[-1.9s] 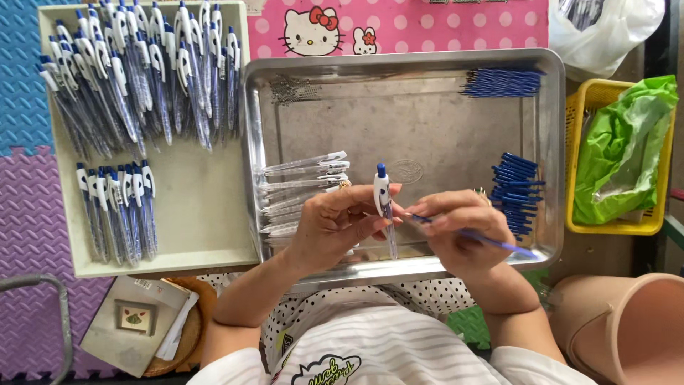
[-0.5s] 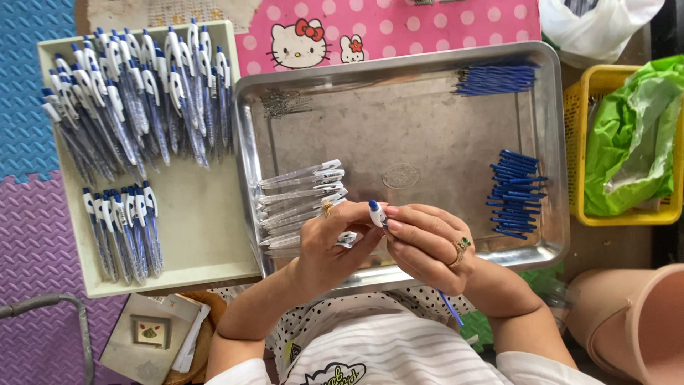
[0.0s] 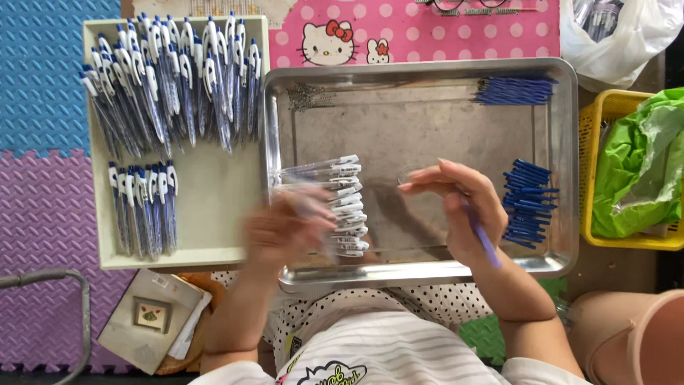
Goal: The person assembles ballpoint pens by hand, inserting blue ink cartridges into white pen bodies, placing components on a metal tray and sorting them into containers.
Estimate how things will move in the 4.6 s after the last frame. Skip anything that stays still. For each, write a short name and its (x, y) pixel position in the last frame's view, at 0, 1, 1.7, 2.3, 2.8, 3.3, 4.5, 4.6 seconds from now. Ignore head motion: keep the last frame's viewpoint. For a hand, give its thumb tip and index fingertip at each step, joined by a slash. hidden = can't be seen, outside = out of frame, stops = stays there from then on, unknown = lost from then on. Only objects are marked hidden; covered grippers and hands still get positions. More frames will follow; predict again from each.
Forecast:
thin blue ink refill: (480, 233) (495, 227) (560, 217) (506, 197) (483, 238) (418, 196) (395, 188) (396, 187)
clear pen barrel with white clip: (315, 217) (374, 262) (349, 249) (355, 248) (359, 247) (337, 199) (275, 161) (269, 160)
dark blue pen plunger: (405, 203) (423, 215) (534, 187) hidden hidden hidden hidden hidden
left hand: (299, 218)/(297, 200) (376, 271)/(393, 247) (350, 252)/(360, 228) (359, 251)/(368, 228) (363, 253)/(375, 227) (335, 220)/(335, 189) (244, 150)/(260, 138) (236, 151)/(253, 136)
right hand: (453, 208)/(433, 171) (446, 213)/(439, 208) (549, 195)/(550, 190) (501, 171)/(508, 163) (441, 203)/(437, 180) (382, 187)/(373, 181) stops

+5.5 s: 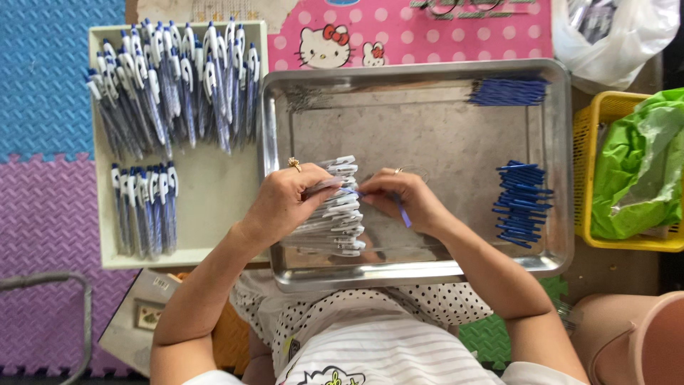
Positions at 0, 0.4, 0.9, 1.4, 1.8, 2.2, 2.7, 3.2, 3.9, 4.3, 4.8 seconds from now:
thin blue ink refill: (403, 212) (526, 107) (532, 106) (469, 165) (388, 226) (392, 140) (393, 161) (365, 212) (392, 198) (409, 190) (407, 239)
clear pen barrel with white clip: (321, 186) (297, 100) (315, 85) (310, 113) (313, 204) (352, 112) (327, 124) (314, 204) (306, 177) hidden hidden
clear pen barrel with white clip: hidden hidden hidden hidden hidden hidden hidden hidden (165, 193) (159, 211) (335, 229)
dark blue pen plunger: hidden hidden hidden hidden hidden hidden hidden hidden hidden (152, 180) (349, 187)
thin blue ink refill: (357, 192) (502, 78) (501, 79) hidden hidden hidden hidden hidden hidden hidden hidden
left hand: (337, 187)/(337, 187) (310, 104)/(305, 102) (327, 95)/(317, 90) (311, 101)/(326, 97) (287, 227)/(279, 200) (133, 260)/(87, 252) (140, 237)/(122, 225) (176, 208)/(162, 204) (173, 199)/(166, 201) (154, 213)/(156, 209) (326, 223)/(342, 201)
right hand: (362, 198)/(359, 186) (521, 79)/(513, 76) (522, 82)/(522, 72) (440, 136)/(430, 131) (353, 201)/(350, 195) (377, 120)/(370, 111) (356, 133)/(352, 123) (342, 202)/(336, 197) (340, 192)/(328, 179) (368, 195)/(376, 189) (353, 240)/(373, 238)

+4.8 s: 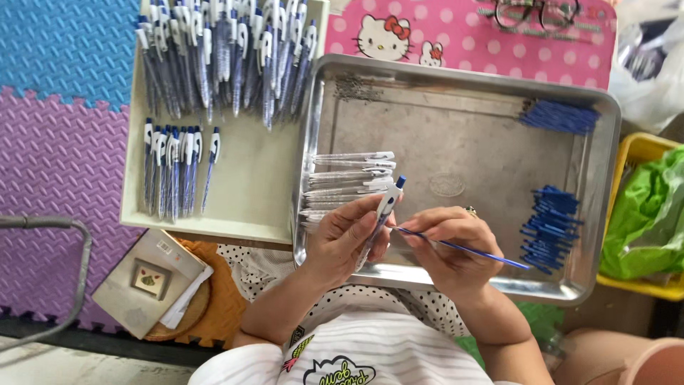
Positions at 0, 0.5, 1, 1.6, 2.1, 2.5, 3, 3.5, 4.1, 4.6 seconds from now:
thin blue ink refill: (462, 247) (446, 278) (452, 319) (460, 311) (527, 236) (476, 213) (558, 210) (577, 211) (611, 245) (506, 236)
clear pen barrel with white clip: (378, 225) (384, 230) (392, 238) (395, 243) (393, 240) (405, 252) (394, 252) (384, 198) (375, 180) (401, 208)
dark blue pen plunger: (400, 184) (399, 200) (402, 220) (409, 227) (413, 209) (434, 219) (505, 198) (524, 179) (569, 212) hidden
thin blue ink refill: hidden hidden hidden hidden hidden hidden (449, 222) (462, 203) (424, 177) (455, 215)
left hand: (371, 217)/(389, 197) (376, 232)/(388, 206) (385, 255)/(387, 222) (388, 254)/(385, 224) (393, 252)/(399, 226) (403, 256)/(413, 238) (398, 260)/(409, 241) (407, 223)/(408, 195) (400, 193)/(394, 208) (422, 216)/(432, 215)
right hand: (402, 238)/(426, 240) (392, 236)/(407, 249) (397, 251)/(405, 270) (399, 254)/(413, 273) (526, 231)/(474, 218) (433, 212)/(430, 216) (547, 186)/(525, 183) (563, 172)/(544, 170) (585, 221)/(588, 211) (478, 224)/(482, 211)

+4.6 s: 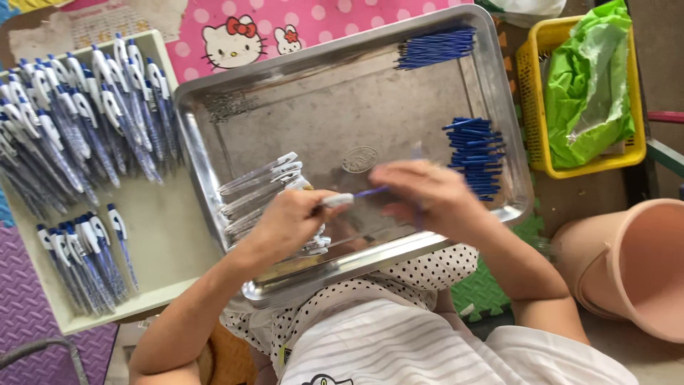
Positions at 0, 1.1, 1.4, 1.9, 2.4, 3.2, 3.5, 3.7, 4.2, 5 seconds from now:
thin blue ink refill: (418, 195) (470, 50) (463, 55) (431, 103) (343, 179) (321, 195) (319, 194) (315, 200) (366, 151) (335, 278)
clear pen barrel with white clip: (315, 207) (228, 107) (224, 98) (278, 167) (265, 162) (254, 165) stops
blue and white ballpoint pen: (123, 246) (123, 246) (123, 246) (123, 246) (123, 246) (123, 246) (123, 246) (117, 241) (212, 256) (252, 255)
thin blue ink refill: (366, 194) (434, 36) (426, 41) hidden hidden hidden hidden hidden hidden hidden
left hand: (336, 207)/(347, 201) (250, 105)/(243, 98) (249, 109)/(235, 83) (285, 162)/(285, 136) (285, 171)/(276, 145) (294, 190)/(269, 142) (147, 215)/(124, 195) (133, 236)/(112, 219) (218, 250)/(202, 225) (281, 258)/(258, 221)
right hand: (389, 194)/(387, 179) (452, 30)/(447, 26) (449, 33)/(446, 22) (405, 96)/(397, 91) (319, 166)/(298, 143) (297, 185)/(276, 153) (297, 183)/(276, 153) (293, 187)/(271, 158) (338, 171)/(346, 157) (265, 265)/(263, 275)

